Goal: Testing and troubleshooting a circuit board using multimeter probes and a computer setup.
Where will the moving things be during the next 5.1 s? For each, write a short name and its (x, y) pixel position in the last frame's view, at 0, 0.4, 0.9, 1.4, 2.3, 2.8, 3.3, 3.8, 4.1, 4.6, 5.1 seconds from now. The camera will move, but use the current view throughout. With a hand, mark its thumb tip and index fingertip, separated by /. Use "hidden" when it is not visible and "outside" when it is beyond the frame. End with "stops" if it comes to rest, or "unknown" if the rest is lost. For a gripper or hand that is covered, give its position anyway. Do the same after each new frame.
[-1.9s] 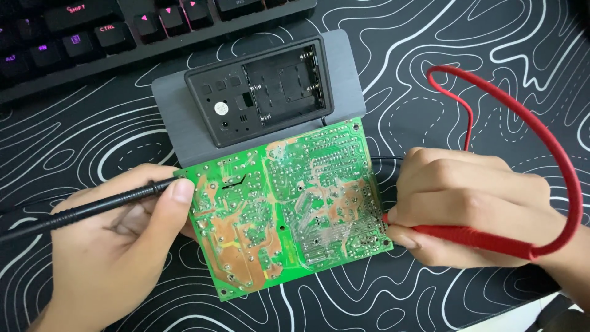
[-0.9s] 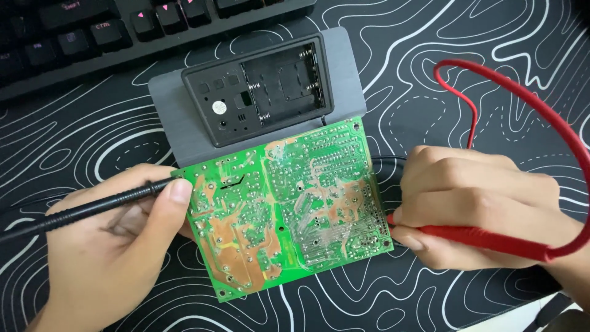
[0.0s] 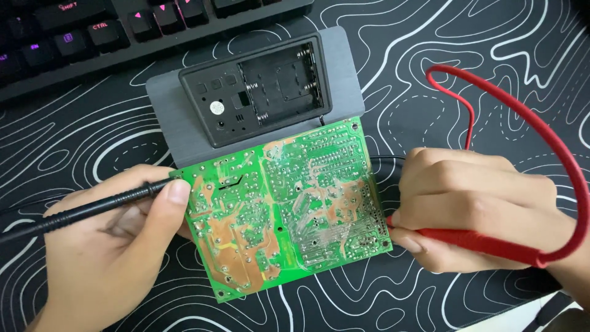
red multimeter probe: (464, 240) (468, 246) (470, 231) (436, 179) (412, 193) (416, 190) (412, 196) (421, 196) (419, 194) (415, 190) (417, 188)
black multimeter probe: (88, 210) (89, 210) (78, 197) (38, 185) outside outside (49, 217) (43, 194) (54, 185) (69, 161) (82, 149)
left hand: (180, 187)/(190, 198) (182, 186)/(191, 197) (178, 184)/(196, 198) (148, 174)/(208, 197) (148, 176)/(202, 209) (156, 181)/(202, 213) (184, 185)/(193, 247) (180, 185)/(195, 237) (180, 189)/(194, 234) (175, 183)/(188, 227) (173, 184)/(196, 192)
right hand: (391, 228)/(396, 223) (392, 229)/(397, 229) (392, 226)/(387, 214) (390, 185)/(381, 167) (397, 196)/(363, 174) (397, 198)/(364, 176) (394, 206)/(360, 179) (400, 205)/(367, 177) (400, 206)/(366, 174) (397, 201)/(359, 171) (403, 198)/(361, 172)

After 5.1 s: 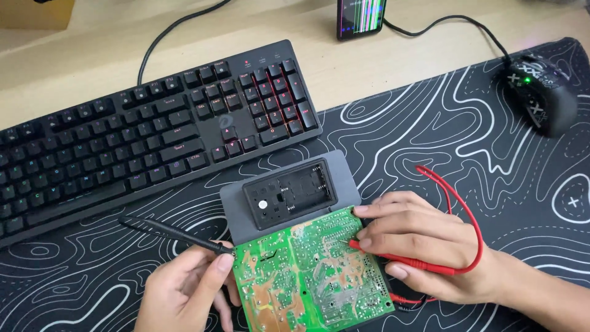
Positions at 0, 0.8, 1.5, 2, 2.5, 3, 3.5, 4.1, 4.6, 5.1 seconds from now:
red multimeter probe: (402, 259) (397, 263) (346, 311) outside outside (299, 331) (300, 322) (297, 323) (283, 328) (286, 326)
black multimeter probe: (184, 236) (183, 240) (182, 276) stops
black wired computer mouse: (542, 95) (542, 95) (542, 95) (542, 95) (542, 95) (546, 97) (524, 99) (524, 98) (526, 98) (532, 96)
left hand: (228, 258)/(242, 264) (227, 262)/(238, 266) outside/(286, 304) (299, 324)/(300, 331) (293, 324)/(293, 331) outside (305, 318)/(307, 319) (301, 312)/(307, 318) (287, 312)/(299, 322) (283, 315)/(289, 330)
right hand: (393, 266)/(364, 248) (390, 274)/(358, 252) (347, 330)/(327, 305) outside/(320, 323) (390, 328)/(365, 296) (517, 118)/(556, 62) (521, 106)/(527, 74) (522, 110)/(527, 76) (524, 109)/(530, 78) (529, 112)/(538, 79)

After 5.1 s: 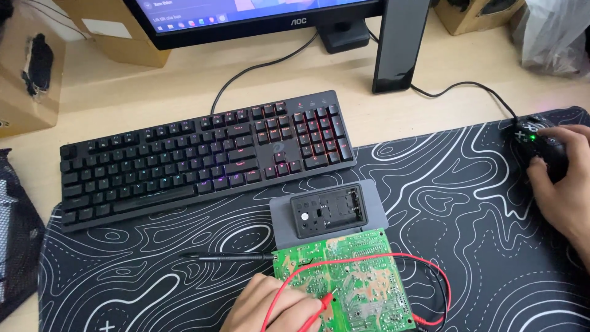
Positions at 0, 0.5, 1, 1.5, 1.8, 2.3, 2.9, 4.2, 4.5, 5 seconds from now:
red multimeter probe: (313, 314) (304, 320) (304, 323) (365, 308) (357, 308) (363, 304) stops
black wired computer mouse: (540, 148) (547, 151) (547, 152) (538, 161) stops
left hand: (312, 305)/(316, 318) (307, 311)/(301, 329) (308, 309)/(310, 315) (363, 313)/(333, 307) (176, 189)/(182, 182) (232, 195)/(219, 164) (152, 209)/(122, 192) (121, 201)/(100, 183) (226, 184)/(204, 149) (111, 216)/(91, 202)
right hand: (538, 162)/(545, 134) (545, 163)/(554, 137) (546, 165)/(555, 136) (355, 327)/(342, 292) (355, 321)/(348, 311) (359, 313)/(354, 305) (359, 316)/(350, 308) stops

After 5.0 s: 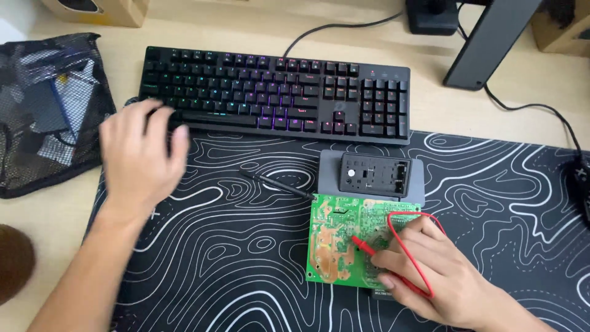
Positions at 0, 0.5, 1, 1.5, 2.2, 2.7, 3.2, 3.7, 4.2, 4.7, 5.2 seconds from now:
left hand: (186, 126)/(171, 109) (191, 138)/(175, 108) (237, 123)/(227, 97) (299, 149)/(302, 117) (298, 147)/(298, 111) (309, 140)/(308, 96) (326, 120)/(315, 76) (320, 121)/(304, 79) (297, 142)/(291, 100) (305, 155)/(300, 112) (303, 150)/(298, 109)

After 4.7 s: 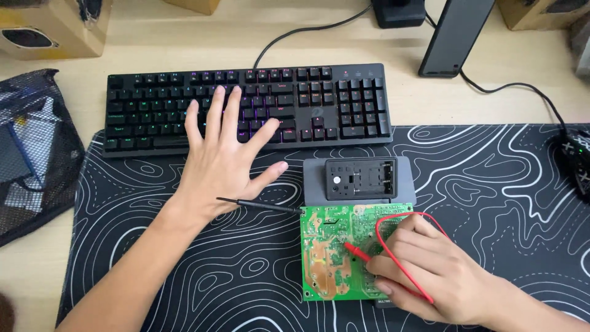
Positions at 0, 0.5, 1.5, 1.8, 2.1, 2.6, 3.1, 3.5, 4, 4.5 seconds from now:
red multimeter probe: (385, 271) (383, 272) (405, 257) (409, 248) (399, 275) (397, 262) (395, 263) (396, 265) (393, 270) (387, 270)
left hand: (285, 166)/(275, 122) (282, 160)/(272, 118) (146, 154)/(183, 166) (285, 280)/(278, 286) (341, 293)/(332, 258) (331, 279)/(331, 255) (331, 282)/(331, 254) (335, 282)/(335, 253) (332, 268)/(335, 252) (328, 262)/(337, 249)
right hand: (380, 280)/(370, 270) (379, 282)/(370, 273) (399, 264)/(390, 257) (401, 254)/(395, 251) (387, 278)/(380, 270) (390, 266)/(377, 255) (387, 269)/(366, 251) (389, 272)/(364, 252) (384, 277)/(362, 258) (378, 281)/(360, 258)

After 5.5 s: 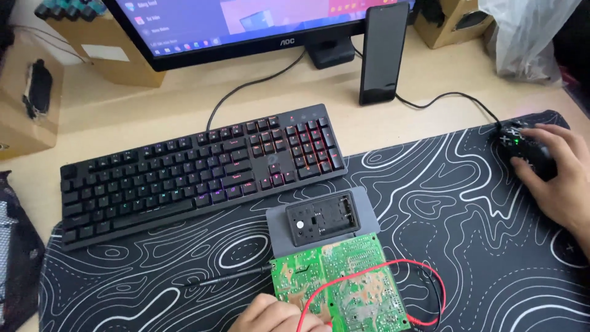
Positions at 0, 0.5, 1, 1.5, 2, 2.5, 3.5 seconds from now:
red multimeter probe: (328, 325) (325, 320) hidden hidden hidden hidden outside
black wired computer mouse: (527, 154) (525, 152) (523, 153) (525, 151) (520, 152) (525, 149) (515, 161)
right hand: (516, 159)/(524, 133) (515, 161)/(523, 133) (514, 161)/(522, 134) (516, 163)/(530, 126) (495, 175)/(506, 143) (515, 165)/(534, 126) (380, 227)/(367, 214)

